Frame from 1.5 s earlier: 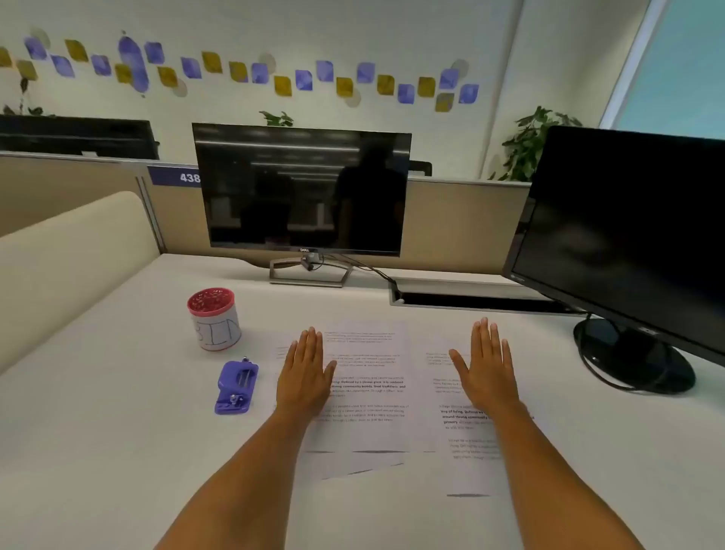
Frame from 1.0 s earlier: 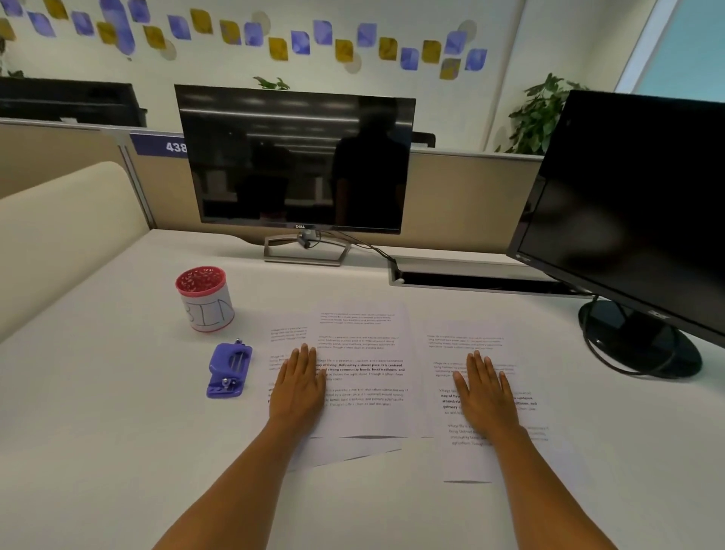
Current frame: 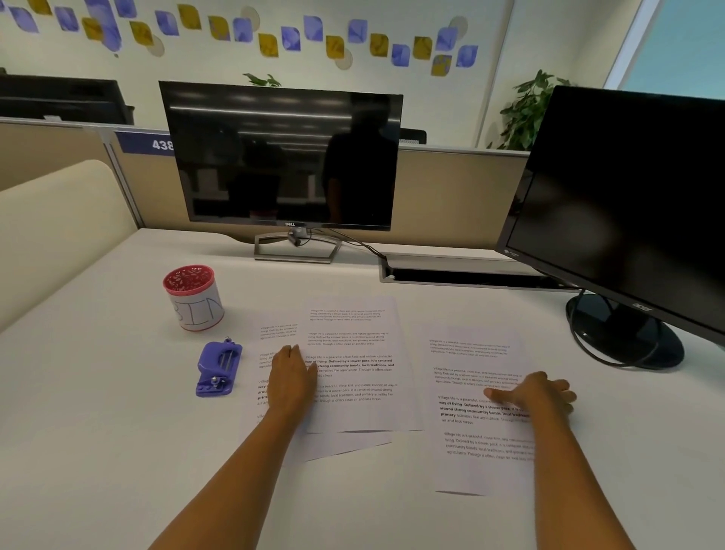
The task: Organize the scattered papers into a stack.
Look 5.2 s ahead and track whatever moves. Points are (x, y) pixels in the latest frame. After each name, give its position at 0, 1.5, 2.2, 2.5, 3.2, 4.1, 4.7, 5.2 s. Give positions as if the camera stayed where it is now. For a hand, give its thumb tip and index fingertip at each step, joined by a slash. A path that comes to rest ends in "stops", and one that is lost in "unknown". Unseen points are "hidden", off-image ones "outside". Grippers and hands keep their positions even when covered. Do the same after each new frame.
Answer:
printed white paper sheet: (489, 403) (317, 297) (315, 285) (319, 294) (313, 312) (342, 335) (303, 302) (304, 312)
printed white paper sheet: (352, 361) (340, 409) (409, 344) (407, 362) (422, 341) (339, 316) (299, 288) (302, 300)
printed white paper sheet: (308, 388) (308, 388) (308, 388) (308, 388) (308, 388) (308, 388) (366, 383) (407, 354)
left hand: (313, 360)/(291, 341) (271, 283)/(272, 270) (266, 278)/(265, 264) (269, 283)/(268, 272) (262, 296)/(264, 286) (278, 286)/(304, 297) (258, 284)/(257, 275) (264, 290)/(264, 281)
right hand: (486, 392)/(539, 390) (382, 347)/(401, 334) (360, 387)/(350, 374) (423, 366)/(463, 354) (466, 336)/(478, 323) (389, 325)/(398, 316) (379, 386)/(424, 364) (449, 345)/(454, 333)

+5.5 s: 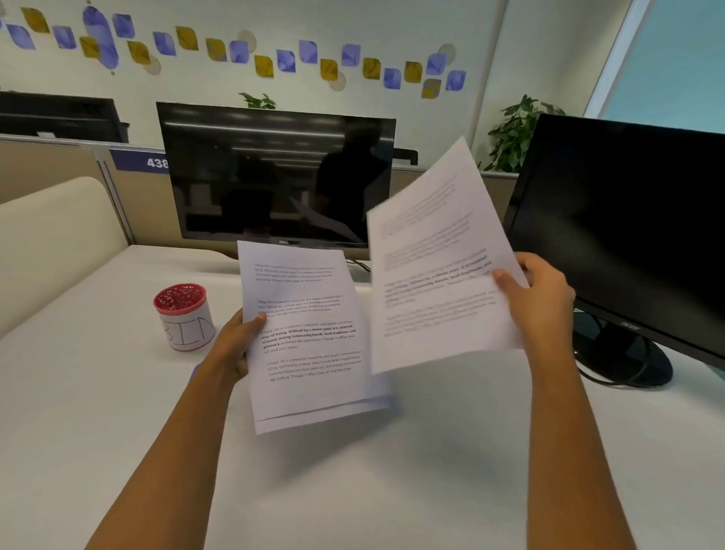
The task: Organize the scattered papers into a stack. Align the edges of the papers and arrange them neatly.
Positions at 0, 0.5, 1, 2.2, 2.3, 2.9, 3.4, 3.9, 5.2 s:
printed white paper sheet: (310, 340) (345, 355) (362, 403) hidden hidden hidden hidden hidden hidden
printed white paper sheet: (308, 327) (348, 345) (362, 394) hidden hidden hidden hidden hidden hidden
printed white paper sheet: (442, 266) (352, 335) (361, 384) (395, 312) (392, 320) (346, 274) (378, 304) (387, 380) (396, 339)
left hand: (268, 316)/(271, 307) (304, 325)/(313, 317) (319, 352)/(322, 350) (346, 307)/(349, 299) (344, 309)/(348, 299) (314, 290)/(317, 280) (311, 302)/(307, 286) (324, 354)/(324, 357) (331, 321)/(331, 317)
right hand: (497, 266)/(503, 256) (406, 337)/(420, 325) (393, 378)/(389, 379) (420, 324)/(427, 321) (421, 325)/(426, 321) (446, 330)/(446, 322) (425, 329)/(425, 312) (441, 375)/(438, 376) (455, 340)/(464, 330)

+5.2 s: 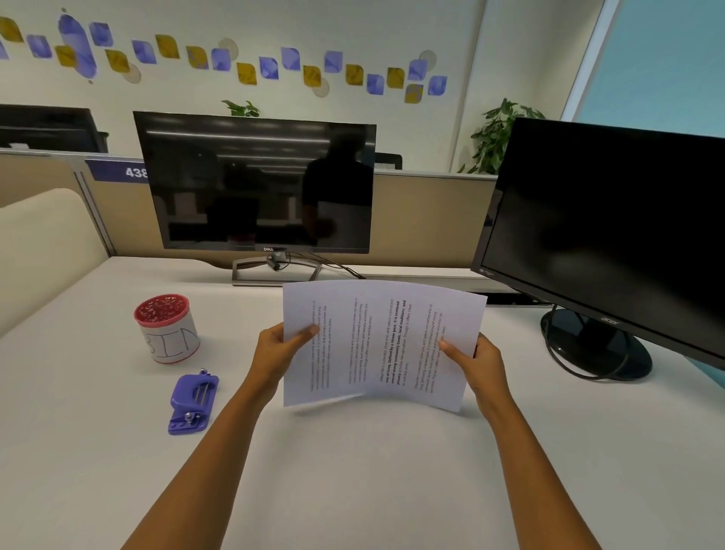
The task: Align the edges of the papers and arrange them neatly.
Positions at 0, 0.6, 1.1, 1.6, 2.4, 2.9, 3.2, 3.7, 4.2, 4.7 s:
printed white paper sheet: (379, 342) (382, 323) (386, 349) (378, 319) (360, 301) (360, 290) (387, 334) (378, 378) (379, 339) (376, 339)
left hand: (316, 327)/(316, 323) (330, 336)/(322, 329) (333, 326)/(338, 322) (332, 298)/(331, 289) (308, 288)/(311, 284) (312, 299)/(307, 289) (285, 302)/(290, 303) (319, 362)/(318, 356) (314, 325)/(311, 315) (308, 319)/(308, 316)
right hand: (440, 342)/(449, 332) (411, 333)/(416, 317) (418, 335)/(413, 320) (410, 307)/(420, 301) (431, 317)/(439, 309) (408, 327)/(410, 312) (435, 334)/(431, 321) (430, 374)/(432, 365) (435, 340)/(444, 331) (441, 337)/(451, 324)

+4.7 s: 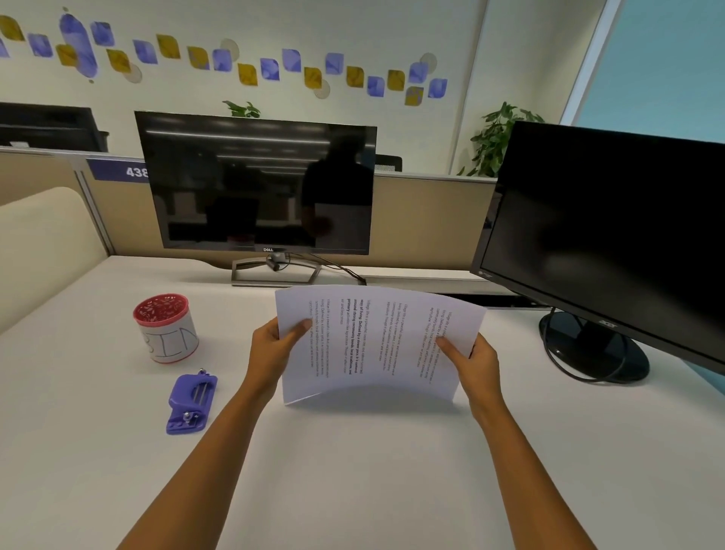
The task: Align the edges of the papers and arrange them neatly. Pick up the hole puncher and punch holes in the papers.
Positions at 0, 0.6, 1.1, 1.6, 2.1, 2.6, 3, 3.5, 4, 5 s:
printed white paper sheet: (375, 340) (371, 322) (379, 325) (368, 342) (355, 359) (357, 359) (371, 359) (381, 359) (381, 354) (362, 353)
purple hole puncher: (191, 403) (191, 403) (191, 403) (191, 403) (187, 402) (227, 377) (255, 368) (270, 366) (277, 368) (276, 365)
left hand: (308, 319)/(308, 316) (315, 334)/(309, 333) (282, 336)/(275, 326) (193, 370)/(190, 357) (190, 384)/(184, 392) (229, 367)/(229, 368) (255, 350)/(266, 355) (271, 348)/(280, 347) (255, 327)/(274, 351) (260, 325)/(273, 359)
right hand: (440, 338)/(450, 325) (397, 346)/(400, 339) (406, 342)/(411, 331) (393, 358)/(395, 345) (380, 375)/(385, 359) (386, 375)/(389, 360) (403, 368)/(405, 353) (412, 369)/(413, 352) (415, 362)/(416, 344) (403, 349)/(405, 332)

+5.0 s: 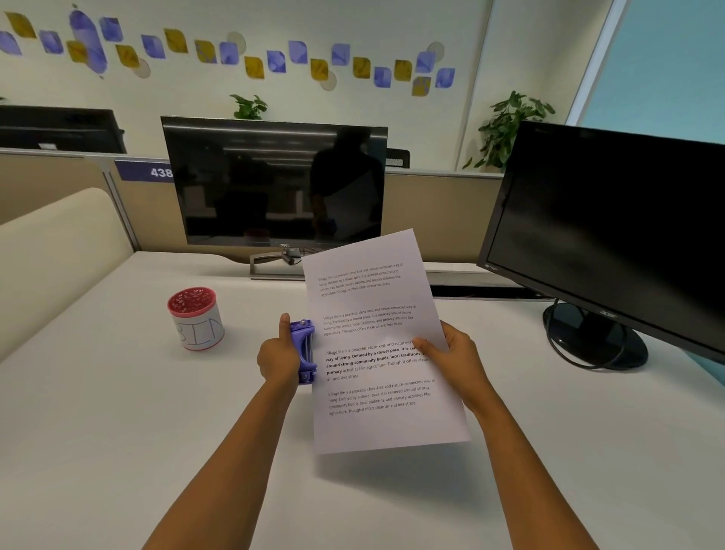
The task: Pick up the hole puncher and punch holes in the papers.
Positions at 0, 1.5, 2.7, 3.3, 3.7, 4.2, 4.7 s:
printed white paper sheet: (377, 340) (369, 333) (373, 347) (369, 337) (373, 335) (374, 320) (379, 316)
purple hole puncher: (300, 352) (297, 347) (288, 337) (291, 336) (294, 335) (298, 332) (304, 329)
left hand: (283, 316)/(296, 346) (280, 313)/(290, 337) (264, 314)/(275, 331) (265, 306)/(282, 330) (272, 302)/(289, 324) (277, 297)/(291, 321) (284, 295)/(295, 318)
right hand: (415, 337)/(416, 322) (407, 335)/(407, 323) (412, 347)/(410, 333) (410, 339)/(409, 325) (413, 336)/(413, 323) (413, 323)/(417, 307) (420, 318)/(423, 301)

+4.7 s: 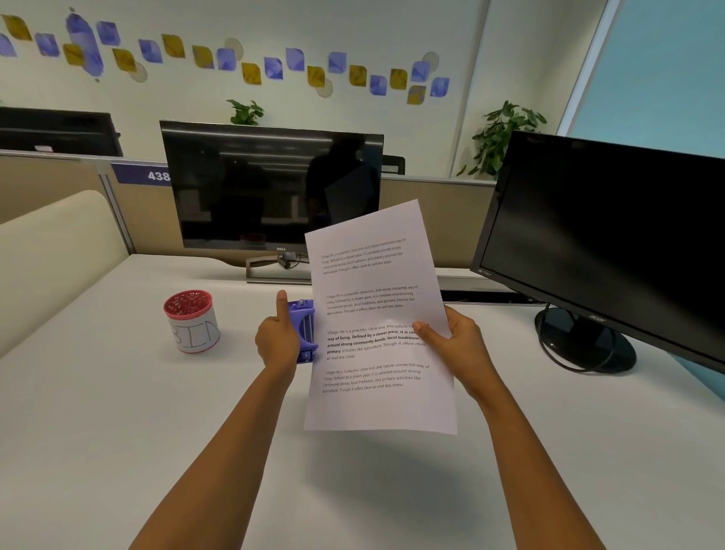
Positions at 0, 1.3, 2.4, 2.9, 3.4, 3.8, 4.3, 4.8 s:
printed white paper sheet: (375, 319) (373, 324) (400, 330) (403, 331) (404, 334) (416, 325) (426, 327) (428, 332)
purple hole puncher: (300, 331) (304, 326) (326, 325) (329, 325) (328, 328) (321, 328) (313, 354) (300, 378)
left hand: (281, 298)/(291, 321) (287, 288)/(300, 314) (323, 312)/(327, 313) (324, 313)/(328, 314) (324, 314)/(328, 319) (317, 313)/(320, 315) (313, 341)/(309, 347) (306, 364)/(297, 367)
right hand: (415, 321)/(418, 304) (410, 328)/(409, 313) (435, 333)/(433, 318) (437, 332)/(436, 319) (436, 334)/(436, 321) (447, 331)/(447, 320) (456, 334)/(456, 323) (459, 340)/(459, 329)

